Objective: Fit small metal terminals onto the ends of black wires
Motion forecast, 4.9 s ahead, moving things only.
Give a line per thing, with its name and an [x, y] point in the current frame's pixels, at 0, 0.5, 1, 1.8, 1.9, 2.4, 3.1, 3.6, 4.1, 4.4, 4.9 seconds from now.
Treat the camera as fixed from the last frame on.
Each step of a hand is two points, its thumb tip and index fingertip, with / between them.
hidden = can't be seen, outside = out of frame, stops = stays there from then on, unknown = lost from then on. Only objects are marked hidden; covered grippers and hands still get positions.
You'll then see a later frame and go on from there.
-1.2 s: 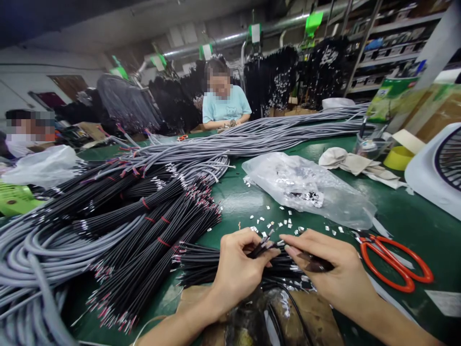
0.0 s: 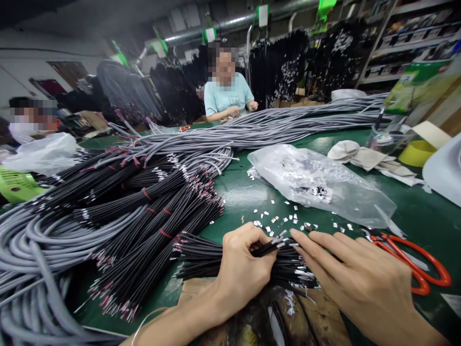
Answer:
small bunch of black wires: [265, 248] [268, 250] [271, 248] [267, 244] [266, 244] [262, 230] [262, 239] [258, 237] [260, 239] stops
small dark thread snips: [312, 246] [317, 246] [321, 246] [320, 244] [317, 240] [334, 245] [322, 257] [322, 273] [303, 232] [301, 234] [306, 241]
left hand: [272, 244]/[264, 260] [276, 246]/[272, 259] [289, 249]/[284, 263] [289, 246]/[273, 254] [285, 243]/[267, 253] [284, 230]/[282, 235] [282, 232]/[279, 248] [282, 239]/[269, 246] [284, 238]/[276, 243] [283, 239]/[278, 246] [283, 238]/[279, 248]
right hand: [310, 251]/[296, 232] [309, 254]/[292, 238] [297, 237]/[299, 249] [295, 240]/[290, 247] [292, 243]/[293, 253] [325, 228]/[311, 212] [300, 245]/[286, 229] [300, 255]/[285, 232] [309, 240]/[299, 219] [306, 240]/[298, 220] [308, 250]/[293, 232]

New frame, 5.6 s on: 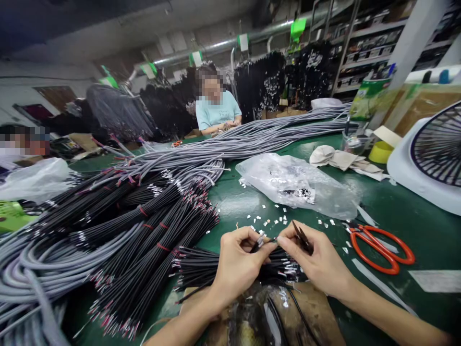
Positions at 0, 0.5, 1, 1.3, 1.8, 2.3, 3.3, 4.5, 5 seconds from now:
small bunch of black wires: [256, 246] [258, 246] [253, 233] [255, 235] [253, 238] [253, 242] [255, 249] [260, 236] [256, 238]
small dark thread snips: [303, 238] [303, 241] [334, 207] [296, 245] [300, 253] [284, 229] [303, 241] [303, 241] [302, 249]
left hand: [277, 244]/[263, 251] [278, 243]/[275, 244] [269, 232]/[269, 231] [271, 238]/[267, 244] [269, 234]/[262, 254] [271, 238]/[261, 252] [277, 246]/[277, 258] [273, 240]/[266, 259] [272, 240]/[261, 254]
right hand: [280, 239]/[284, 251] [282, 236]/[278, 243] [319, 210]/[310, 205] [292, 237]/[274, 225] [288, 244]/[271, 231] [292, 236]/[282, 221] [285, 235]/[286, 245] [287, 238]/[274, 231] [283, 246]/[272, 232]

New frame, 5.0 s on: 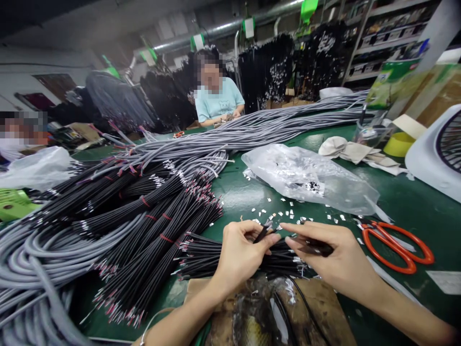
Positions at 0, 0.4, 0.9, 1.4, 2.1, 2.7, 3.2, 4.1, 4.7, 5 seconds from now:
small dark thread snips: [313, 245] [292, 230] [288, 233] [316, 233] [344, 209] [311, 244] [289, 226] [290, 228] [290, 232] [306, 232]
left hand: [280, 235]/[267, 249] [279, 234]/[269, 249] [279, 236]/[264, 252] [279, 235]/[276, 252] [277, 228]/[270, 243] [275, 231]/[267, 244] [275, 231]/[265, 244] [277, 233]/[263, 247] [276, 232]/[267, 246] [281, 237]/[279, 251]
right hand: [291, 241]/[280, 227] [297, 233]/[290, 217] [297, 240]/[288, 223] [294, 232]/[287, 221] [323, 206]/[323, 214] [295, 238]/[277, 226] [297, 232]/[290, 216] [300, 233]/[293, 217] [295, 237]/[288, 226] [288, 229]/[287, 231]

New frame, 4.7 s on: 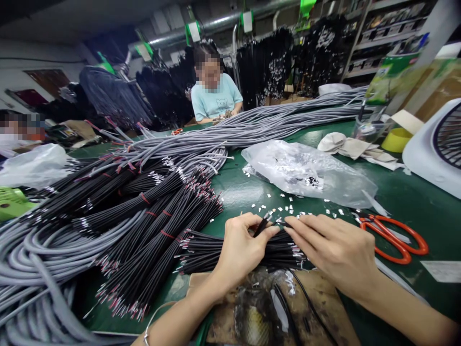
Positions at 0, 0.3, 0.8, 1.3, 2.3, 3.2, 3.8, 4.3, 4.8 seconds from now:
small dark thread snips: [290, 226] [305, 225] [320, 223] [295, 242] [306, 244] [292, 222] [308, 221] [300, 234] [312, 229]
left hand: [276, 226]/[267, 239] [281, 231]/[279, 245] [279, 228]/[262, 238] [276, 225]/[277, 225] [281, 232]/[271, 241] [281, 232]/[269, 239] [280, 228]/[278, 241] [283, 234]/[269, 240] [277, 226]/[275, 237]
right hand: [295, 230]/[288, 219] [288, 223]/[287, 225] [300, 211]/[304, 225] [300, 236]/[277, 231] [299, 236]/[282, 220] [299, 228]/[291, 213] [299, 227]/[290, 214] [287, 229]/[290, 241] [306, 221]/[291, 207]

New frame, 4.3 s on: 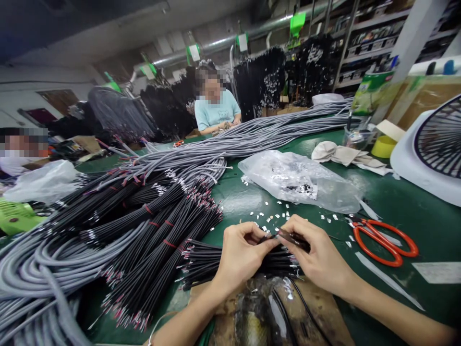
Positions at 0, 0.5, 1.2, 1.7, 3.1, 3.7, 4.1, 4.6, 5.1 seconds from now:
small bunch of black wires: [259, 238] [254, 230] [258, 232] [259, 234] [257, 234] [259, 237] [261, 240] [258, 236] [258, 236]
small dark thread snips: [294, 239] [306, 235] [286, 226] [286, 226] [284, 229] stops
left hand: [279, 240]/[267, 247] [273, 232]/[272, 244] stops
right hand: [282, 235]/[285, 246] [301, 227]/[285, 214] [293, 231]/[285, 217] [293, 232]/[287, 217] [292, 233]/[286, 218] stops

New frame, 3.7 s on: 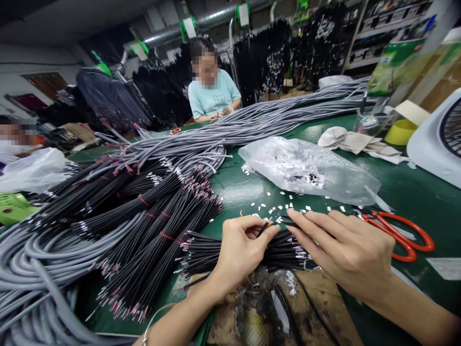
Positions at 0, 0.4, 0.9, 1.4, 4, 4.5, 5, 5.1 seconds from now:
small dark thread snips: [288, 222] [289, 226] [288, 224] [288, 225] hidden hidden [308, 232] [308, 236]

